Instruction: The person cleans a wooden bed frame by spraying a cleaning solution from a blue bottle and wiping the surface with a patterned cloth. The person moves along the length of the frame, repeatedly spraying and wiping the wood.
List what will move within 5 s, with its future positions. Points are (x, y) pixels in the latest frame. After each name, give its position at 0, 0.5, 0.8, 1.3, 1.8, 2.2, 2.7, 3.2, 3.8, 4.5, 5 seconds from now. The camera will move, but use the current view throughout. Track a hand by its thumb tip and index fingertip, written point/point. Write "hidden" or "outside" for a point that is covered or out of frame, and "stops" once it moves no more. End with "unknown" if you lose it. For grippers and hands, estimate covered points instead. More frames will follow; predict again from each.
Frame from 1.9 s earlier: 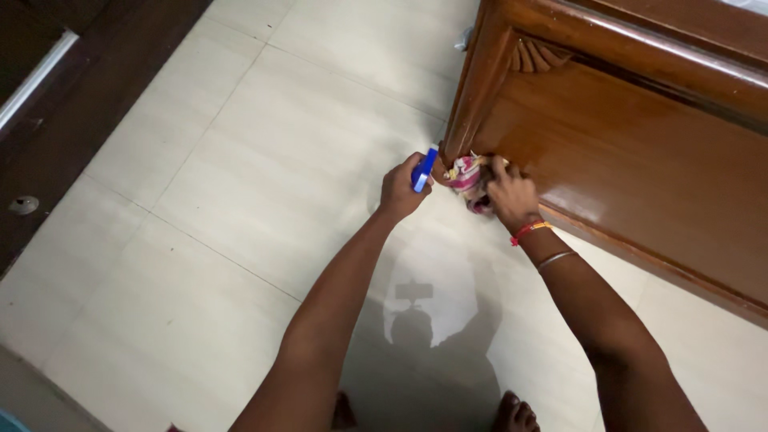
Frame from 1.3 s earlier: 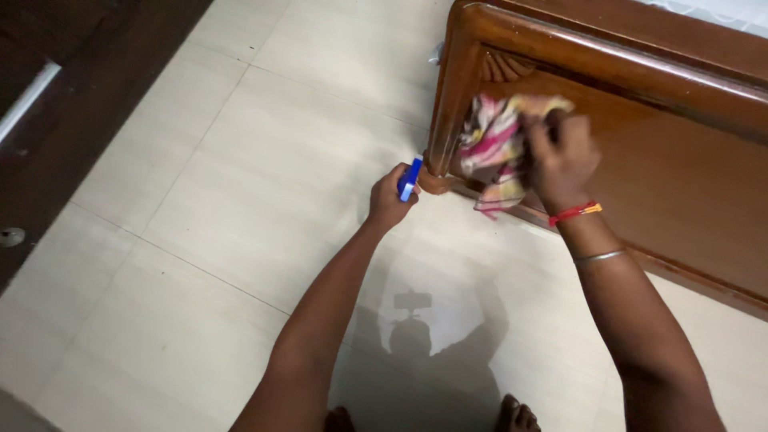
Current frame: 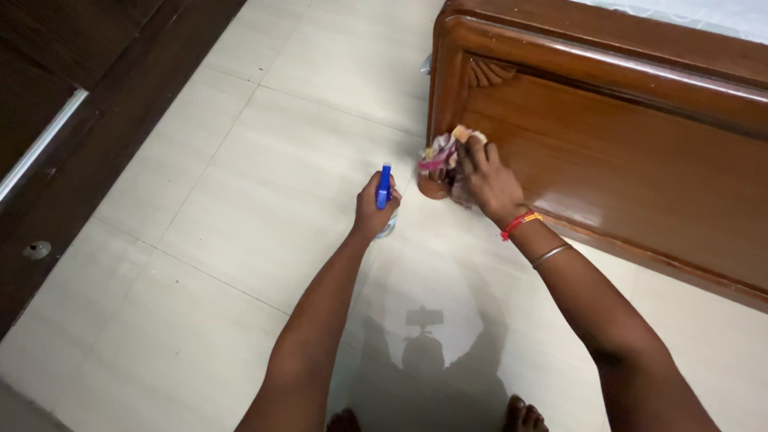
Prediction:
pink and yellow patterned cloth: (449, 158) (470, 199) (477, 204) (498, 205) (447, 96) (457, 91) (444, 170) (476, 195) (491, 205) (513, 211) (524, 212)
right hand: (474, 179)/(463, 144) (484, 214)/(480, 195) (497, 223)/(495, 207) (518, 204)/(516, 192) (508, 89)/(522, 60) (440, 120)/(455, 78) (439, 197)/(441, 174) (475, 203)/(467, 188) (494, 211)/(489, 199) (513, 219)/(515, 207) (519, 224)/(523, 210)

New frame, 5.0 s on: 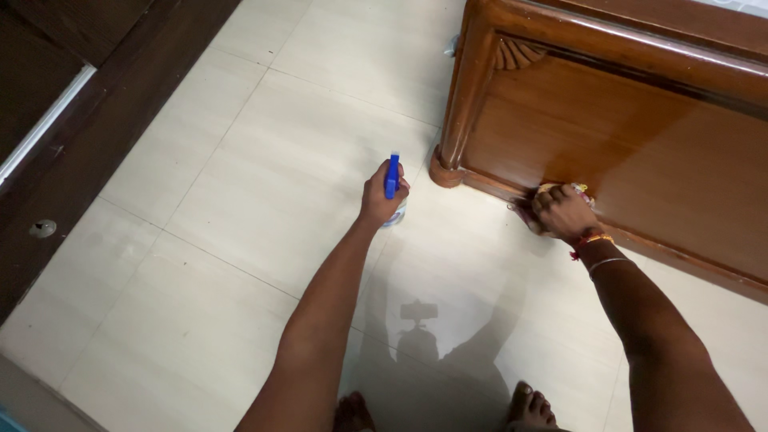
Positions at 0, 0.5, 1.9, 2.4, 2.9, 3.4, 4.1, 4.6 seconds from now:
pink and yellow patterned cloth: (544, 204) (541, 206) (506, 161) (509, 156) (506, 131) (499, 162) (502, 167) (498, 143)
right hand: (539, 216)/(543, 202) (532, 225)/(530, 202) (507, 187)/(509, 160) (509, 165)/(508, 151) (510, 139)/(511, 133) (495, 190)/(493, 158) (502, 185)/(499, 164) (488, 182)/(501, 153)

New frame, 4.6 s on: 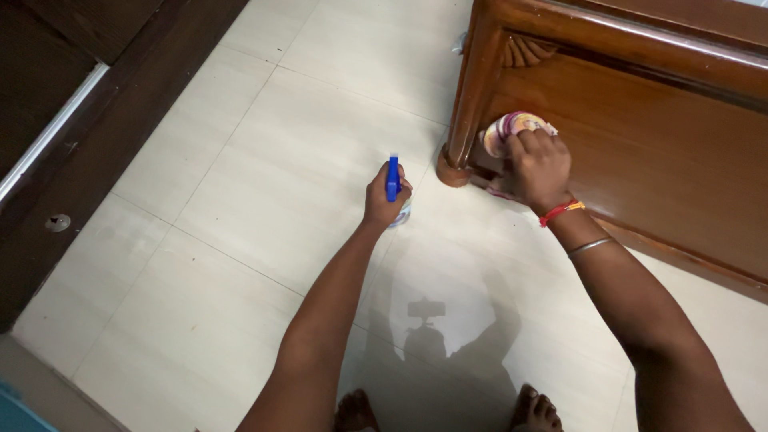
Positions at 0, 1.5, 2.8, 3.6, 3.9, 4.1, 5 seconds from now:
pink and yellow patterned cloth: (508, 140) (490, 122) (490, 178) (492, 178) (492, 178) (492, 176) (481, 186)
right hand: (497, 180)/(510, 150) (497, 154)/(485, 128) (491, 200)/(483, 185) (493, 204)/(487, 191) (490, 204)/(489, 194) (492, 207)/(489, 200) (490, 205)/(481, 183)

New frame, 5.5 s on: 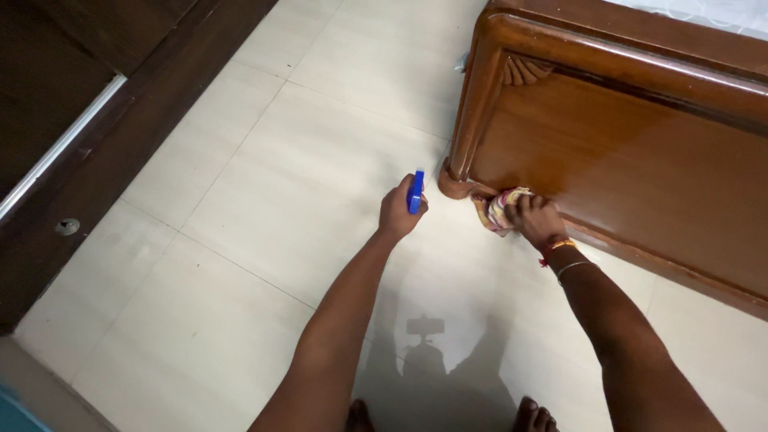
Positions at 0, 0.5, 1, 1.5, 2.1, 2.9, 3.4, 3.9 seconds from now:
spray bottle with blue nozzle: (414, 198) (415, 198) (411, 196) (438, 200) (439, 199) (439, 200) stops
pink and yellow patterned cloth: (502, 209) (506, 161) (598, 118) (677, 73) (678, 59) (641, 41) (630, 43) (627, 43)
left hand: (423, 198)/(417, 187) (423, 198)/(417, 186) (420, 198)/(416, 187) (443, 200)/(439, 186) (445, 202)/(443, 186) (446, 203)/(443, 188) stops
right hand: (521, 219)/(513, 204) (517, 169)/(525, 146) (643, 121)/(646, 125) (684, 120)/(707, 99) (633, 107)/(696, 56) (599, 111)/(662, 35) (610, 115)/(648, 47) (614, 119)/(645, 54)

